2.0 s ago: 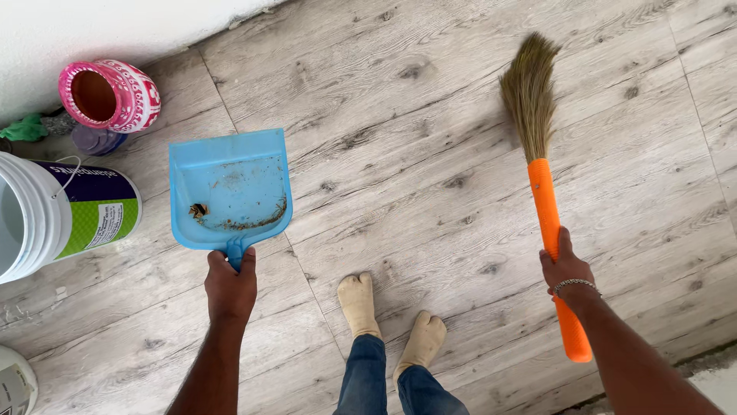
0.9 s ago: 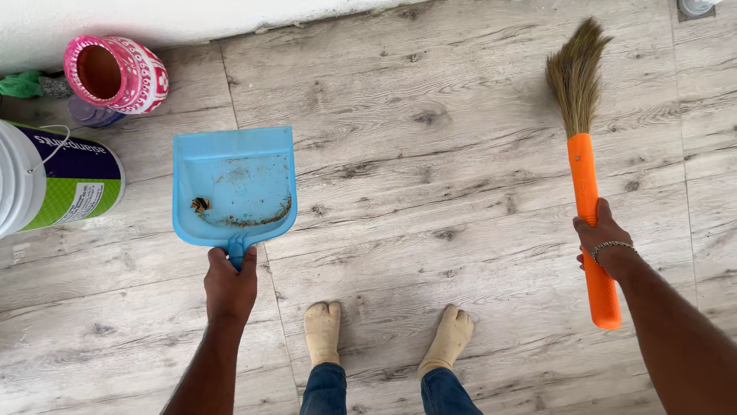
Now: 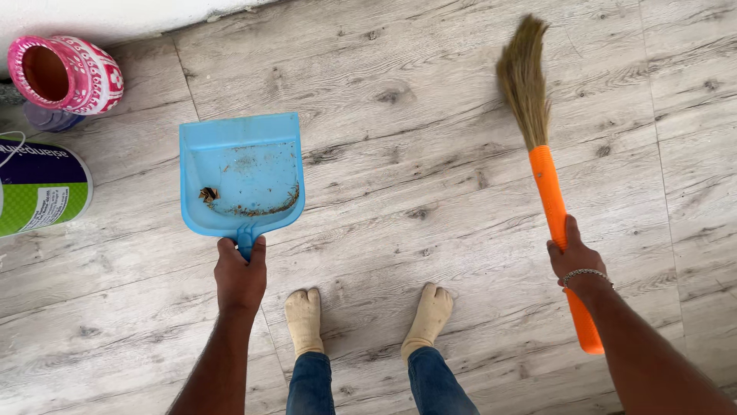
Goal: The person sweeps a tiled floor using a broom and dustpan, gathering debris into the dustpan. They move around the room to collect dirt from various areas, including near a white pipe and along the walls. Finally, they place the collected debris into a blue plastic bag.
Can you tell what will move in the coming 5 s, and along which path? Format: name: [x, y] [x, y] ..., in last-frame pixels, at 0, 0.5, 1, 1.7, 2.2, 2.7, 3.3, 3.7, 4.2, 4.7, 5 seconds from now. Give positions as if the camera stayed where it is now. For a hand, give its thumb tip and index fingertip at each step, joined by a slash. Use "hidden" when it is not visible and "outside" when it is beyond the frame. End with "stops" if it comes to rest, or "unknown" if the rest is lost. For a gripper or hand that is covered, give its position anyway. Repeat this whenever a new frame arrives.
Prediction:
blue plastic dustpan: [242, 179] [237, 184] [252, 248] [224, 290] [237, 288] [262, 256] [340, 169] [393, 129] [493, 103] [547, 101] [588, 135]
grass broom with orange handle: [548, 184] [332, 235] [538, 188] [408, 256] [502, 226] [455, 293] [485, 220] [541, 234] [541, 271] [576, 283] [506, 291]
left hand: [262, 239]/[244, 246] [260, 245]/[240, 253] [278, 304]/[261, 312] [251, 345]/[233, 353] [261, 343]/[244, 350] [279, 315]/[259, 320] [346, 232]/[320, 234] [384, 192]/[357, 188] [456, 147]/[437, 136] [497, 111]/[487, 90] [536, 122]/[532, 102]
right hand: [549, 243]/[572, 217] [382, 298]/[378, 262] [540, 243]/[561, 213] [434, 317]/[440, 282] [497, 294]/[523, 264] [500, 353]/[494, 318] [508, 294]/[518, 260] [553, 300]/[565, 270] [563, 350]/[572, 318] [517, 295]/[541, 313] [452, 265]/[459, 298]

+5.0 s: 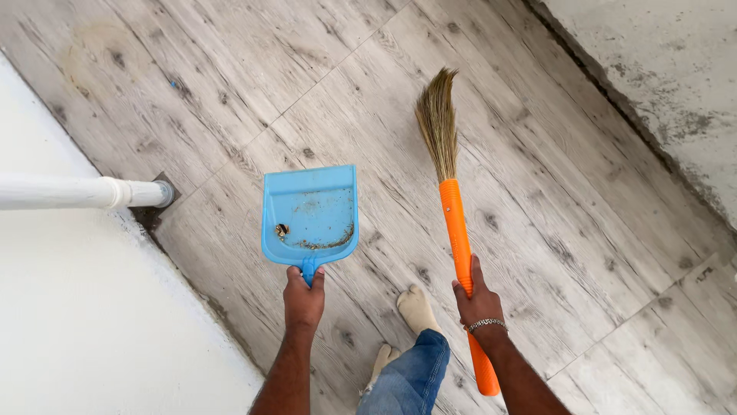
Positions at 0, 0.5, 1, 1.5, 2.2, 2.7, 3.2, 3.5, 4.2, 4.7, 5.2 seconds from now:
blue plastic dustpan: [310, 219] [326, 227] [249, 162] [260, 166] [254, 157] [245, 179] [264, 287] [271, 334] [330, 386] [388, 263] [384, 208]
grass broom with orange handle: [455, 219] [450, 346] [323, 206] [271, 236] [351, 247] [384, 272] [406, 265] [391, 334] [420, 325] [533, 288] [497, 222]
left hand: [321, 269]/[308, 273] [308, 277]/[292, 272] [234, 214]/[220, 209] [244, 216]/[230, 212] [242, 210]/[228, 205] [244, 237]/[226, 235] [277, 340]/[262, 342] [293, 384]/[275, 386] outside [400, 318]/[378, 317] [386, 258]/[366, 256]
right hand: [455, 284]/[478, 255] [401, 375]/[434, 378] [287, 267]/[327, 251] [215, 301]/[261, 287] [294, 276]/[336, 278] [330, 302]/[370, 300] [384, 329]/[416, 300] [364, 387]/[398, 357] [427, 386]/[439, 341] [497, 328]/[534, 310] [471, 285]/[503, 257]

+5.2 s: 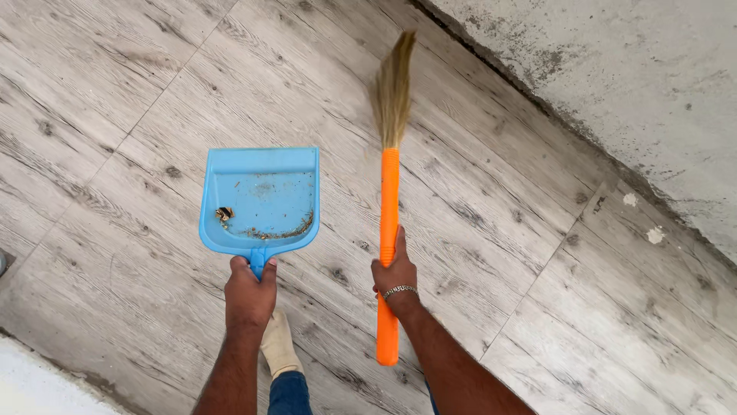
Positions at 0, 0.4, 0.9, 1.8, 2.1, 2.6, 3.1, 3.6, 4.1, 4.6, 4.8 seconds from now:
blue plastic dustpan: [260, 204] [179, 161] [166, 156] [298, 108] [274, 120] [210, 147] [195, 153] [130, 153] [116, 182] [61, 203] [66, 203]
grass broom with orange handle: [390, 190] [437, 173] [317, 106] [401, 122] [413, 168] [350, 150] [411, 217] [218, 159] [264, 258] [264, 216] [210, 235]
left hand: [274, 261]/[253, 264] [187, 217]/[165, 220] [167, 215]/[146, 217] [289, 163]/[267, 161] [269, 179]/[248, 176] [207, 203]/[188, 205] [195, 213]/[175, 215] [137, 219]/[115, 222] [127, 246]/[109, 249] [82, 267]/[66, 274] [86, 267]/[70, 275]
right hand: [378, 265]/[406, 226] [404, 208]/[437, 194] [311, 182]/[338, 143] [387, 181]/[412, 148] [381, 239]/[416, 213] [323, 214]/[359, 179] [352, 267]/[399, 253] [220, 238]/[246, 190] [211, 321]/[264, 294] [213, 285]/[264, 260] [173, 309]/[223, 271]

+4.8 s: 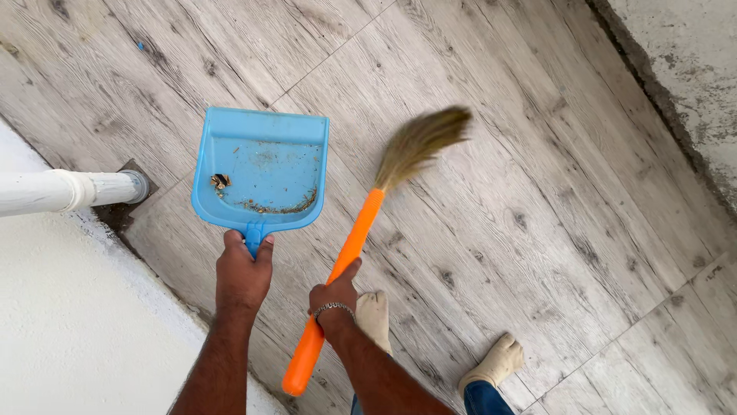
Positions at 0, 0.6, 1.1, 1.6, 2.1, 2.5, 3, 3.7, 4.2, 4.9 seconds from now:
blue plastic dustpan: [260, 173] [348, 103] [353, 36] [342, 55] [277, 45] [300, 48] [262, 45] [226, 42] [227, 96] [288, 242]
grass broom with orange handle: [362, 227] [561, 191] [476, 10] [502, 119] [413, 20] [459, 112] [409, 83] [346, 43] [313, 124] [375, 162]
left hand: [271, 239]/[249, 241] [349, 166]/[323, 164] [362, 97]/[337, 102] [351, 112]/[329, 116] [285, 106]/[263, 111] [300, 110]/[278, 111] [269, 110]/[248, 113] [245, 112]/[222, 118] [266, 162]/[244, 172] [350, 289]/[332, 306]
right hand: [323, 291]/[365, 263] [498, 218]/[545, 220] [466, 79]/[488, 42] [459, 176]/[500, 156] [405, 107]/[431, 68] [417, 164]/[458, 147] [363, 158]/[408, 132] [320, 134]/[360, 99] [326, 200]/[340, 154] [421, 234]/[414, 179]

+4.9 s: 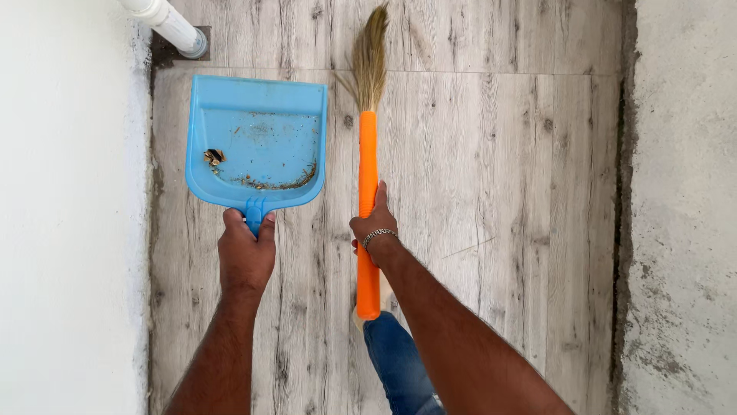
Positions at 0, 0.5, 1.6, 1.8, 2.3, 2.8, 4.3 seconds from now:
blue plastic dustpan: [256, 145] [266, 276] [272, 320] [297, 297] [357, 279] [328, 304] [289, 304]
grass broom with orange handle: [368, 151] [390, 326] [501, 201] [535, 110] [505, 177] [439, 168] [399, 55]
left hand: [270, 216]/[248, 220] [288, 343]/[268, 348] [311, 371]/[291, 383] [339, 342]/[324, 356] [404, 315]/[391, 332] [378, 335]/[370, 353] [341, 313]/[340, 335]
right hand: [359, 229]/[388, 189] [343, 366]/[385, 351] [532, 243]/[530, 210] [551, 150]/[555, 119] [571, 200]/[548, 175] [504, 196]/[483, 165] [433, 85]/[426, 55]

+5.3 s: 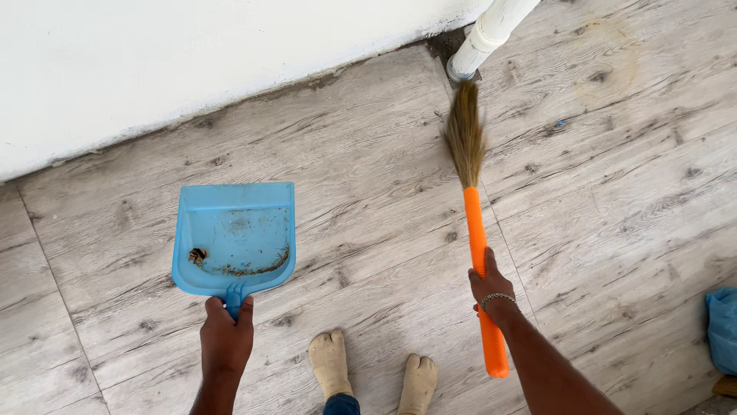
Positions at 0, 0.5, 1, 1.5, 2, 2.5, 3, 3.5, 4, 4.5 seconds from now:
blue plastic dustpan: [235, 242] [225, 236] [224, 214] [287, 214] [360, 200] [363, 198] [368, 184] [375, 202] [404, 207] [428, 208]
grass broom with orange handle: [474, 222] [314, 245] [477, 196] [427, 212] [562, 237] [512, 203] [513, 240] [536, 225] [531, 238] [633, 256]
left hand: [251, 298]/[230, 306] [237, 292]/[216, 300] [234, 271]/[213, 277] [295, 270]/[273, 276] [370, 256]/[346, 261] [375, 256]/[353, 262] [378, 239]/[355, 245] [384, 257]/[363, 262] [411, 261]/[387, 263] [431, 263]/[408, 263]
right hand: [470, 271]/[489, 248] [365, 293]/[355, 261] [475, 241]/[493, 214] [438, 266]/[448, 236] [564, 297]/[579, 269] [524, 252]/[531, 227] [535, 301]/[542, 267] [551, 276]/[560, 250] [560, 299]/[563, 266] [634, 302]/[648, 279]

